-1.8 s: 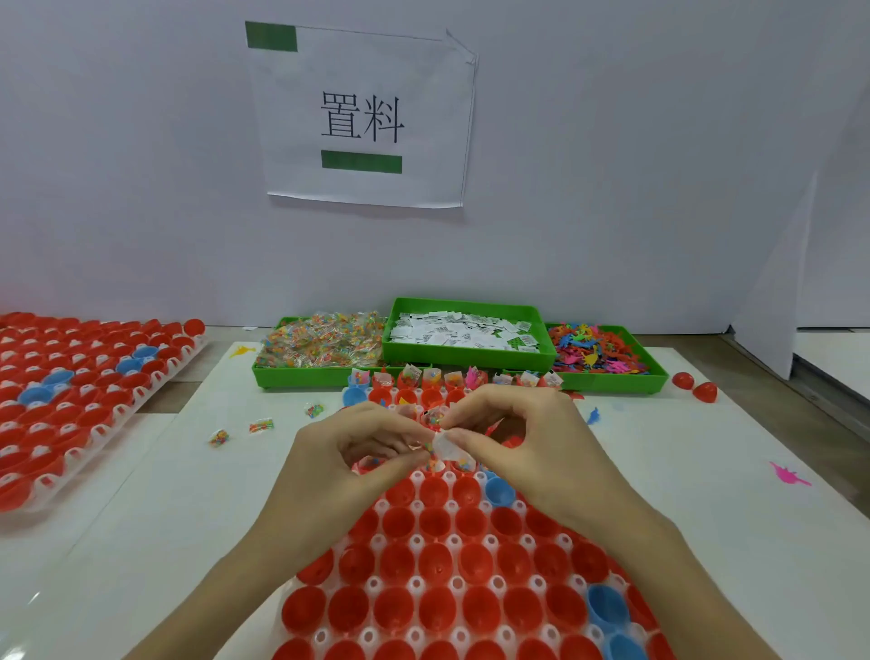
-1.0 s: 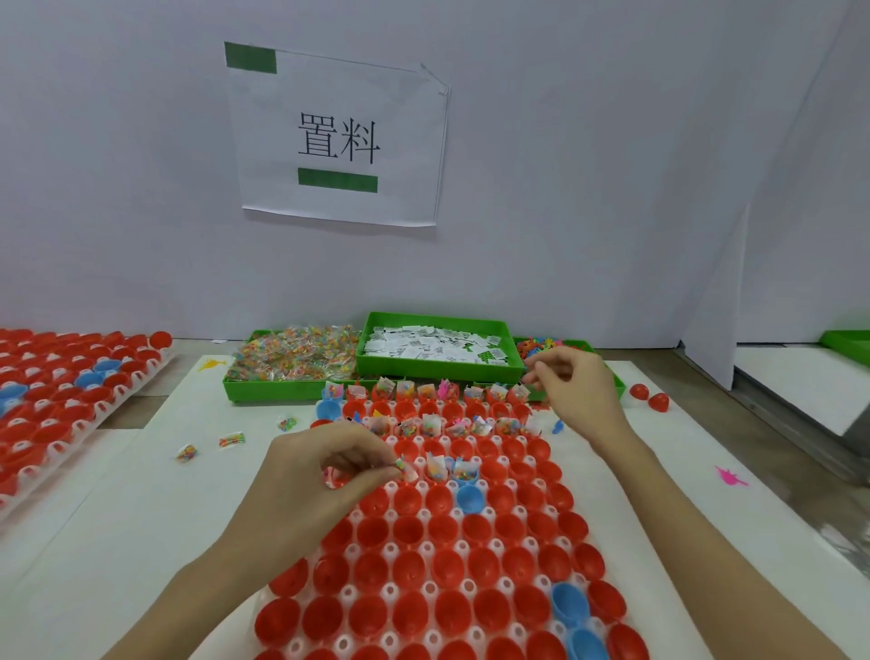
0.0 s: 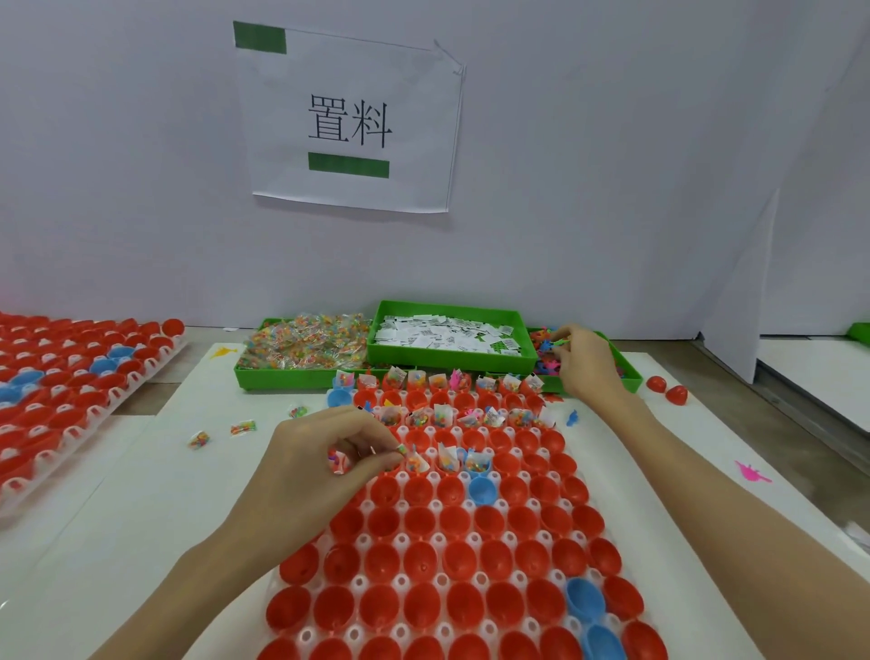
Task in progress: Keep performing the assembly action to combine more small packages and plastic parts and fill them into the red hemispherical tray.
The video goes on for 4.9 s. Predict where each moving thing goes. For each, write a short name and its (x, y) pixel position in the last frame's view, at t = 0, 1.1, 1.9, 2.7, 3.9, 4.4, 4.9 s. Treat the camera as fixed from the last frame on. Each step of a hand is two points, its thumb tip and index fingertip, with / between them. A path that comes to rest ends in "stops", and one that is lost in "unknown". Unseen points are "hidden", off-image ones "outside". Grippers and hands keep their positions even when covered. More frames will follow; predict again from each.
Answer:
candy packet with white slip: (404, 453) (445, 454) (506, 406) (513, 433) (503, 461) (500, 465) (506, 461)
left hand: (396, 462)/(397, 453) (438, 463)/(435, 443) (512, 418)/(503, 392) (512, 441)/(515, 419) (531, 548)/(540, 492) (519, 539)/(530, 499) (466, 435)/(476, 433)
right hand: (560, 350)/(557, 341) (461, 436)/(440, 430) (525, 420)/(518, 387) (516, 435)/(511, 417) (508, 452)/(496, 456) (497, 451)/(493, 457) (522, 414)/(512, 431)

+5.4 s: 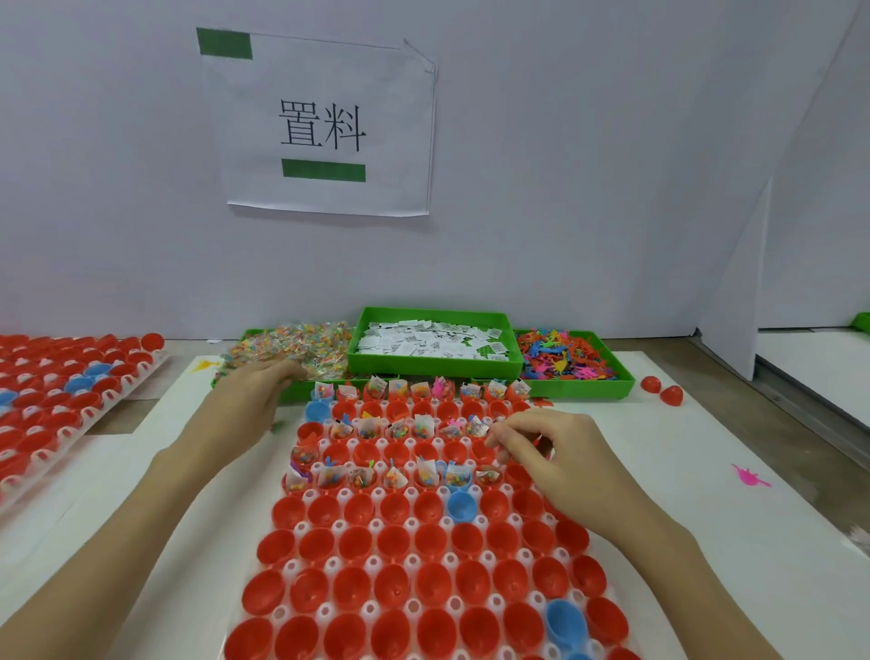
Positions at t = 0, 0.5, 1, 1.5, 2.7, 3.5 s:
clear candy packet: hidden (294, 348) (351, 423) (361, 433) (356, 433) (384, 464)
small white paper slip: hidden hidden hidden (469, 345) (474, 335) (382, 457)
left hand: (279, 383)/(298, 375) (288, 351)/(291, 349) (336, 431)/(345, 421) (352, 448)/(362, 434) (342, 453)/(347, 430) (374, 468)/(377, 430)
right hand: (497, 425)/(491, 448) (506, 417)/(496, 441) (514, 403)/(497, 395) (480, 347)/(473, 348) (478, 323)/(472, 323) (401, 455)/(388, 448)

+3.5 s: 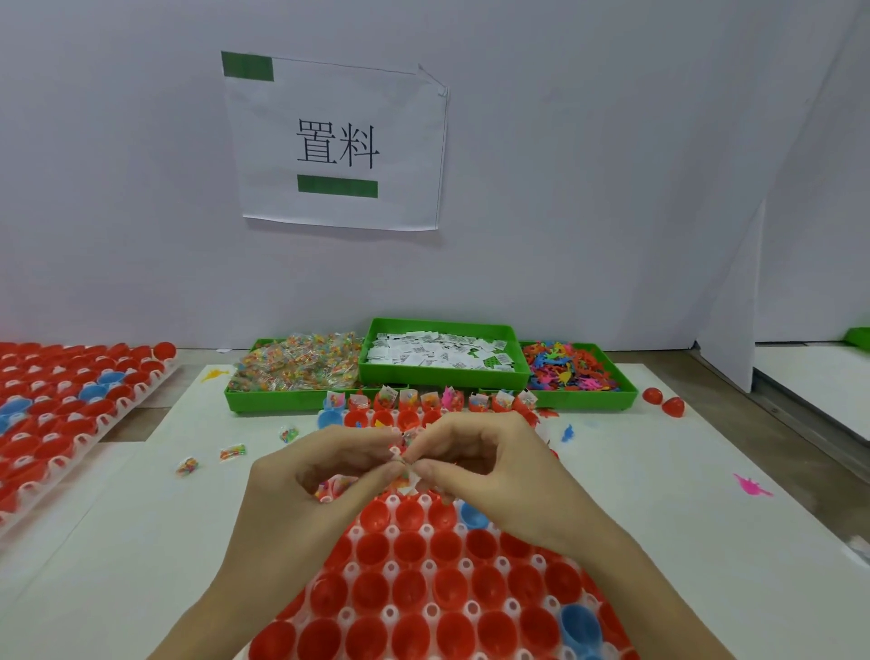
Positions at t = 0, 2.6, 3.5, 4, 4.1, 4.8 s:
clear candy packet: (404, 469) (482, 505) (525, 474) stops
small white paper slip: (402, 463) (483, 511) hidden hidden hidden hidden
left hand: (395, 474)/(398, 436) (465, 501)/(485, 473) (575, 612)/(520, 582) (582, 623)/(556, 527) (579, 625)/(552, 528) (576, 628)/(552, 529)
right hand: (420, 461)/(408, 454) (487, 499)/(482, 483) (521, 480)/(525, 467) (527, 477)/(536, 463) (526, 481)/(535, 471) (525, 472)/(521, 468)

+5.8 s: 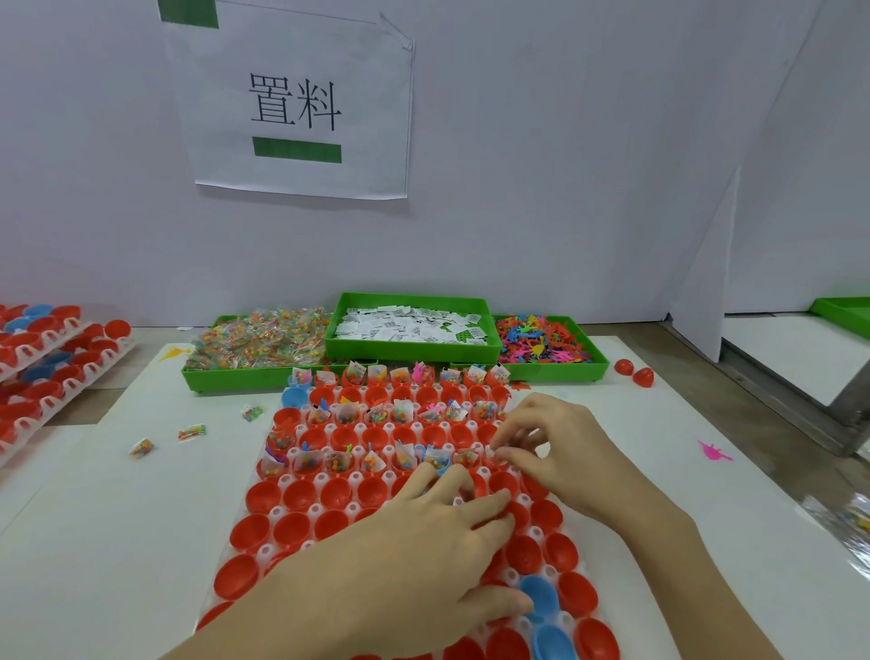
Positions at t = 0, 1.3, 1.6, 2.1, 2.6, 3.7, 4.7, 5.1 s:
clear candy packet: hidden hidden hidden (287, 341) (339, 432) (325, 440) (359, 469) (364, 468)
small white paper slip: hidden hidden hidden hidden hidden (450, 336) (378, 447) (361, 464)
left hand: (530, 592)/(515, 505) (393, 384)/(406, 379) (277, 358)/(285, 349) (286, 348)/(278, 343) (331, 439)/(334, 431) (312, 450)/(318, 439) (353, 475)/(355, 464) (352, 481)/(346, 424)
right hand: (498, 448)/(491, 449) (508, 397)/(502, 408) (498, 400)/(490, 419) (498, 401)/(491, 418) (504, 391)/(490, 383) (448, 336)/(460, 338) (370, 462)/(372, 450) (390, 463)/(368, 455)

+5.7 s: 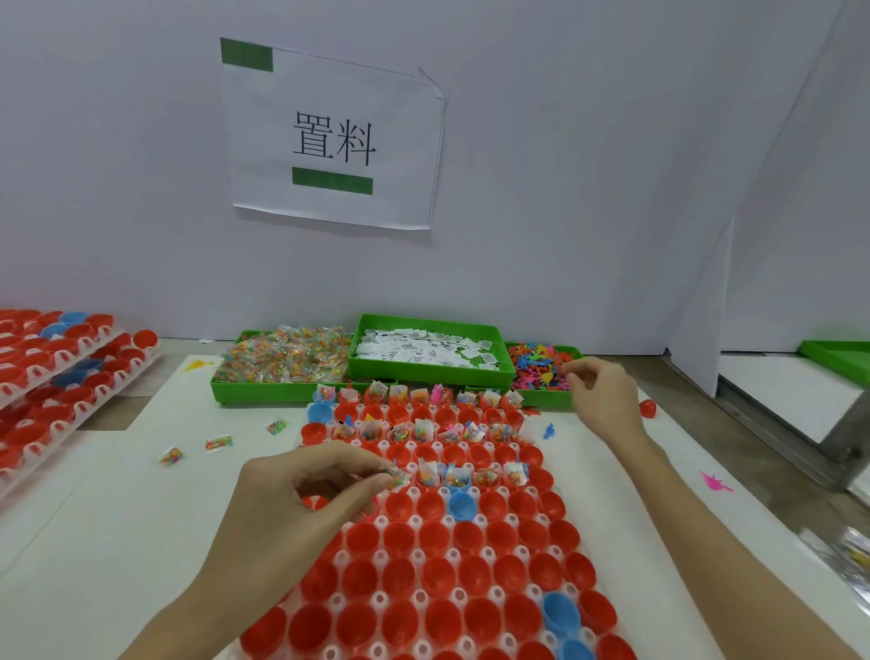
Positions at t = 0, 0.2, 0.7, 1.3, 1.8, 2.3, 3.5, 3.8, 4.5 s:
clear candy packet: (398, 478) (394, 476) (397, 479) (395, 474) (396, 475) (408, 489) (537, 444) (549, 468) (539, 476)
small red plastic toy: hidden hidden hidden (568, 373) (557, 352) (464, 419) (533, 428) hidden hidden
left hand: (384, 487)/(390, 466) (378, 483)/(384, 461) (385, 487)/(393, 463) (377, 480)/(385, 461) (380, 481)/(385, 463) (399, 502)/(398, 470) (536, 443)/(517, 437) (601, 584)/(576, 509) (597, 594)/(569, 514)
right hand: (575, 377)/(561, 372) (570, 380)/(572, 374) (560, 379)/(559, 371) (568, 381)/(570, 374) (559, 353)/(561, 351) (470, 430)/(467, 415) (538, 442)/(531, 426) (544, 466)/(546, 457) (544, 477)/(538, 461)

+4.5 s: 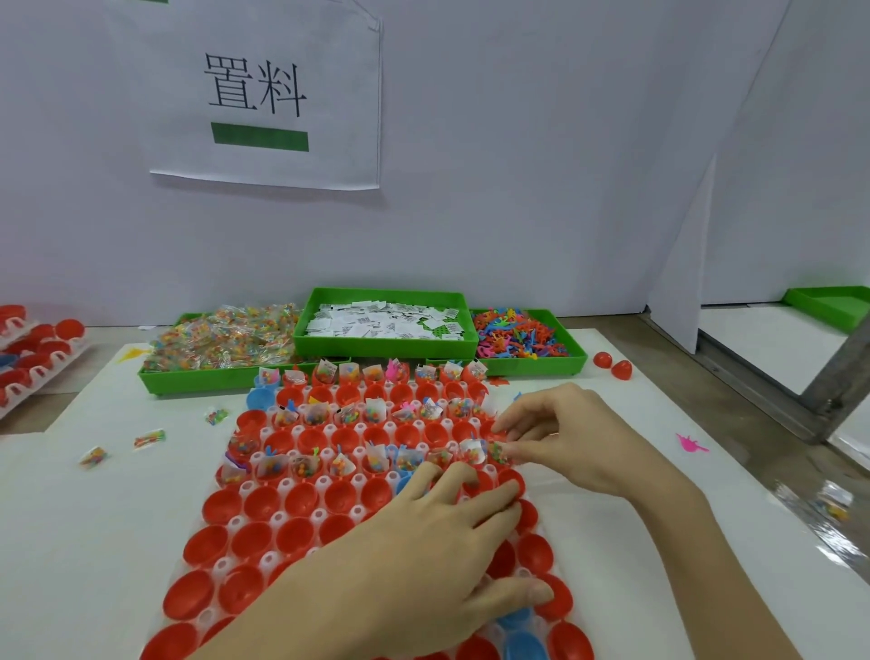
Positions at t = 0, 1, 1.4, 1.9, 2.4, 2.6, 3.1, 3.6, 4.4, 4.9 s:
clear candy packet: hidden hidden hidden hidden (247, 336) (268, 356) (274, 417) (283, 420) (277, 424) (303, 455)
small white paper slip: hidden hidden hidden hidden hidden hidden hidden (411, 329) (426, 306) (330, 415)
left hand: (546, 583)/(526, 491) (544, 586)/(529, 485) (423, 413)/(440, 404) (252, 353)/(258, 353) (243, 337)/(238, 334) (261, 366)/(260, 355) (270, 431)/(276, 410) (263, 439)/(278, 416) (268, 439)/(282, 402) (296, 454)/(300, 435)
right hand: (503, 452)/(495, 435) (499, 447)/(505, 448) (487, 390)/(483, 416) (472, 387)/(466, 410) (480, 386)/(471, 402) (483, 387)/(474, 401) (450, 331)/(430, 325) (401, 338)/(418, 328) (419, 307)/(426, 309) (332, 410)/(327, 405)

